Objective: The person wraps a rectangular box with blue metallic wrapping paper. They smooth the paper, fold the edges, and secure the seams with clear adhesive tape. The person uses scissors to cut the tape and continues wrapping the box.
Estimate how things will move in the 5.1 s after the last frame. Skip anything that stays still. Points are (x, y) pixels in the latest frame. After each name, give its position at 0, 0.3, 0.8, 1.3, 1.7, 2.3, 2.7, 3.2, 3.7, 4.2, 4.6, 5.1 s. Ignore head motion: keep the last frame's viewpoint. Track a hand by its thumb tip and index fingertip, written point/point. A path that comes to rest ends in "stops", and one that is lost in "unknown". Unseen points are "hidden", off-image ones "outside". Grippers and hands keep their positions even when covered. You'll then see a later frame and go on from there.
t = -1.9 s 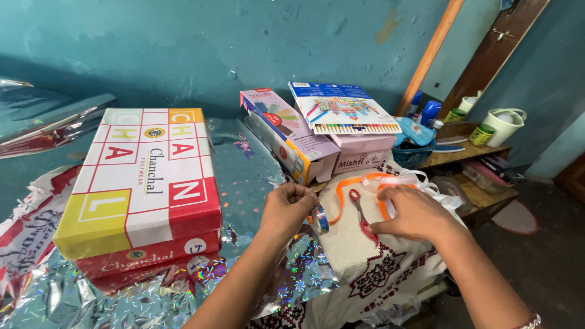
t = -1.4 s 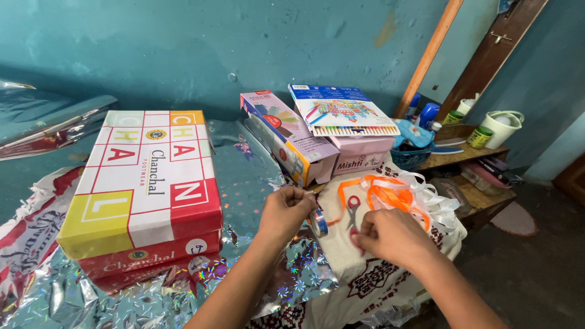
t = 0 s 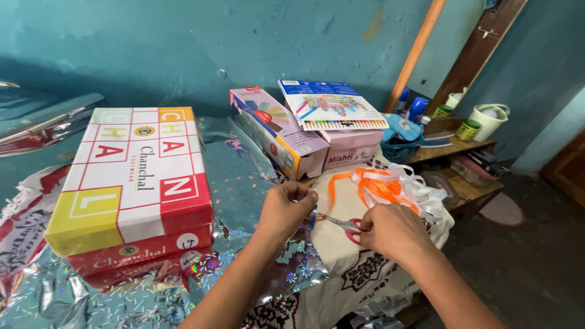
red-handled scissors: (344, 225) (349, 221) (375, 209) (331, 214) (333, 216) (340, 219) (341, 217) (340, 220) (362, 212) (357, 216) (359, 231) (359, 231)
small tape roll with blue core: (311, 219) (311, 215) (298, 206) (307, 216) (310, 223) (313, 225) (316, 228) (316, 229) (317, 222) stops
left hand: (316, 194)/(314, 198) (312, 194)/(311, 197) (298, 187)/(297, 189) (307, 196)/(305, 200) (316, 202)/(310, 205) (322, 205)/(314, 210) (326, 207)/(320, 210) (330, 208)/(323, 212) (320, 201)/(314, 203) (326, 202)/(320, 207) (322, 197)/(319, 205) (319, 198)/(316, 206)
right hand: (363, 242)/(365, 229) (361, 239)/(372, 228) (374, 232)/(395, 222) (344, 239)/(356, 215) (348, 238)/(359, 216) (354, 235)/(364, 224) (348, 241)/(361, 221) (351, 246)/(366, 226) (365, 230)/(379, 218) (365, 233)/(368, 227) (331, 206)/(324, 199) (327, 205)/(322, 204)

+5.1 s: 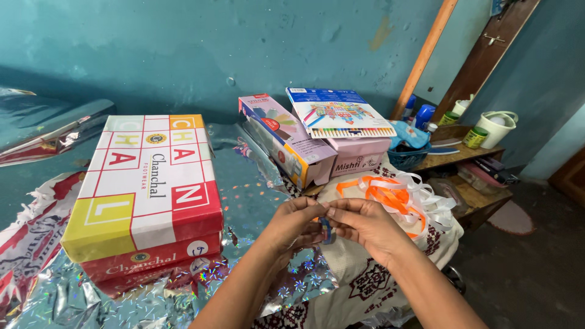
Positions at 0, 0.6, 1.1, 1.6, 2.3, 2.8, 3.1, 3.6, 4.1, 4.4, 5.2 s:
blue metallic wrapping paper: (238, 245) (238, 245) (238, 245) (235, 250) (259, 249) (260, 240) (256, 233) (253, 244) (254, 239) (253, 246) (215, 177)
piece of clear tape: (326, 208) (344, 199) (332, 209) (320, 199) hidden hidden hidden (217, 152) (221, 183) (226, 190) (184, 200)
left hand: (325, 204)/(323, 212) (322, 191)/(330, 211) (329, 232)/(306, 218) (302, 256)/(297, 251) (277, 171)/(264, 160) (231, 139)/(230, 140) (214, 137)/(214, 141) (203, 130)/(205, 144) (263, 152)/(258, 137) (257, 168)/(247, 147) (181, 113)/(184, 118)
right hand: (334, 211)/(328, 209) (350, 201)/(346, 202) (339, 209)/(336, 208) (326, 199)/(323, 200) (278, 187)/(280, 191) (278, 193)/(286, 196) (267, 175)/(267, 176) (210, 162)/(221, 163) (221, 192)/(223, 194) (229, 196)/(230, 196) (188, 198)/(193, 198)

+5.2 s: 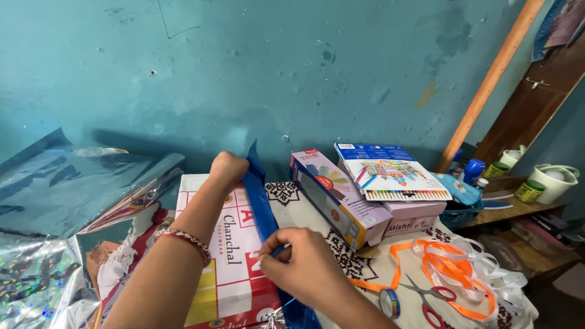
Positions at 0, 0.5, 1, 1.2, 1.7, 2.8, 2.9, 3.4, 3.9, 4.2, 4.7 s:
blue metallic wrapping paper: (265, 224) (269, 241) (260, 233) (258, 238) (265, 243) (265, 249) (267, 252) (280, 261) (283, 264) (287, 275) (271, 249)
piece of clear tape: (259, 262) (276, 222) (265, 213) (261, 219) (262, 219) (264, 213) (260, 213) (274, 215) (279, 215) (277, 218) hidden
left hand: (242, 166)/(244, 170) (240, 178)/(230, 158) (239, 172)/(238, 157) (251, 150)/(235, 154) (258, 160)/(260, 158) (279, 205)/(279, 198) (272, 219)/(281, 198) (264, 223)/(269, 212) (263, 236)/(266, 229) (262, 282)/(268, 258) (298, 317)/(314, 303)
right hand: (264, 262)/(266, 261) (284, 223)/(280, 226) (267, 221)/(264, 221) (262, 228)/(260, 227) (266, 226)/(262, 226) (267, 220)/(261, 223) (264, 221)/(259, 221) (282, 216)/(279, 221) (285, 221)/(280, 222) (287, 218)/(284, 219) (290, 210)/(287, 210)

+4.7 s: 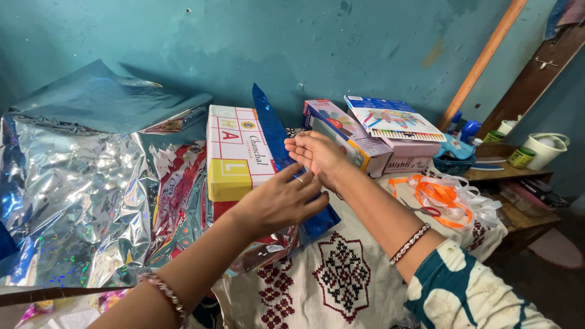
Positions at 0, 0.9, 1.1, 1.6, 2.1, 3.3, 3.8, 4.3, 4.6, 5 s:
blue metallic wrapping paper: (285, 163) (295, 188) (293, 186) (289, 188) (284, 188) (287, 186) (288, 184) (288, 187) (291, 190) (291, 192)
left hand: (306, 207)/(319, 196) (300, 170)/(296, 160) (297, 184)/(298, 166) (271, 175)/(266, 168) (261, 163)/(267, 148) (264, 160)/(260, 154) (267, 156)/(262, 144) (278, 171)/(262, 130) (282, 179)/(245, 126) (272, 177)/(259, 125)
right hand: (301, 138)/(298, 138) (292, 142)/(289, 142) (291, 142)/(288, 144) (275, 152)/(277, 149) (273, 157)/(275, 152) (272, 164)/(275, 160) (274, 160)/(278, 161) (279, 163)/(279, 160) stops

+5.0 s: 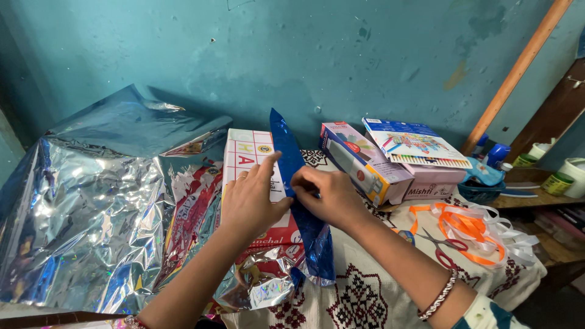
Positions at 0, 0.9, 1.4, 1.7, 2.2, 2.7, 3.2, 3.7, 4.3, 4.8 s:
blue metallic wrapping paper: (307, 219) (305, 222) (304, 222) (303, 221) (304, 222) (304, 222) (301, 223) (300, 222) (306, 204) (306, 204)
piece of clear tape: (289, 186) (284, 194) (284, 194) (285, 191) (285, 195) (285, 199) hidden hidden hidden hidden
left hand: (289, 203)/(277, 151) (277, 199)/(276, 197) (278, 195)/(275, 193) (279, 195)/(280, 189) (279, 199)/(280, 196) (274, 203)/(276, 203) (274, 209)/(274, 194) (273, 210)/(266, 204) (314, 195)/(312, 175) (383, 215)/(373, 194)
right hand: (296, 189)/(296, 183) (292, 196)/(292, 191) (294, 193)/(291, 189) (296, 193)/(294, 190) (295, 197)/(293, 193) (306, 202)/(290, 198) (309, 203)/(292, 189) (311, 205)/(293, 190) (357, 188)/(348, 182) (408, 202)/(404, 194)

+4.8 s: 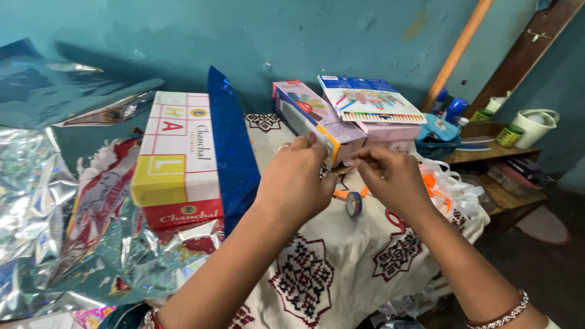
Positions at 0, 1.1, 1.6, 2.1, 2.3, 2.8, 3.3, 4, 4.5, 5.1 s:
small tape roll with blue core: (354, 205) (351, 181) (349, 176) (344, 183) (339, 180) (338, 181) (340, 174) (338, 173) (339, 174) (337, 178)
left hand: (331, 178)/(320, 157) (347, 190)/(345, 193) (333, 193)/(342, 190) (337, 197)/(341, 185) (333, 190)/(337, 179) (336, 193)/(334, 177) (339, 191)/(330, 171) (341, 192)/(334, 169) stops
right hand: (358, 163)/(355, 155) (344, 209)/(343, 170) (342, 194)/(343, 168) (342, 196)/(345, 190) (346, 194)/(339, 187) (350, 191)/(338, 192) (350, 187)/(336, 187) (348, 184)/(333, 192) stops

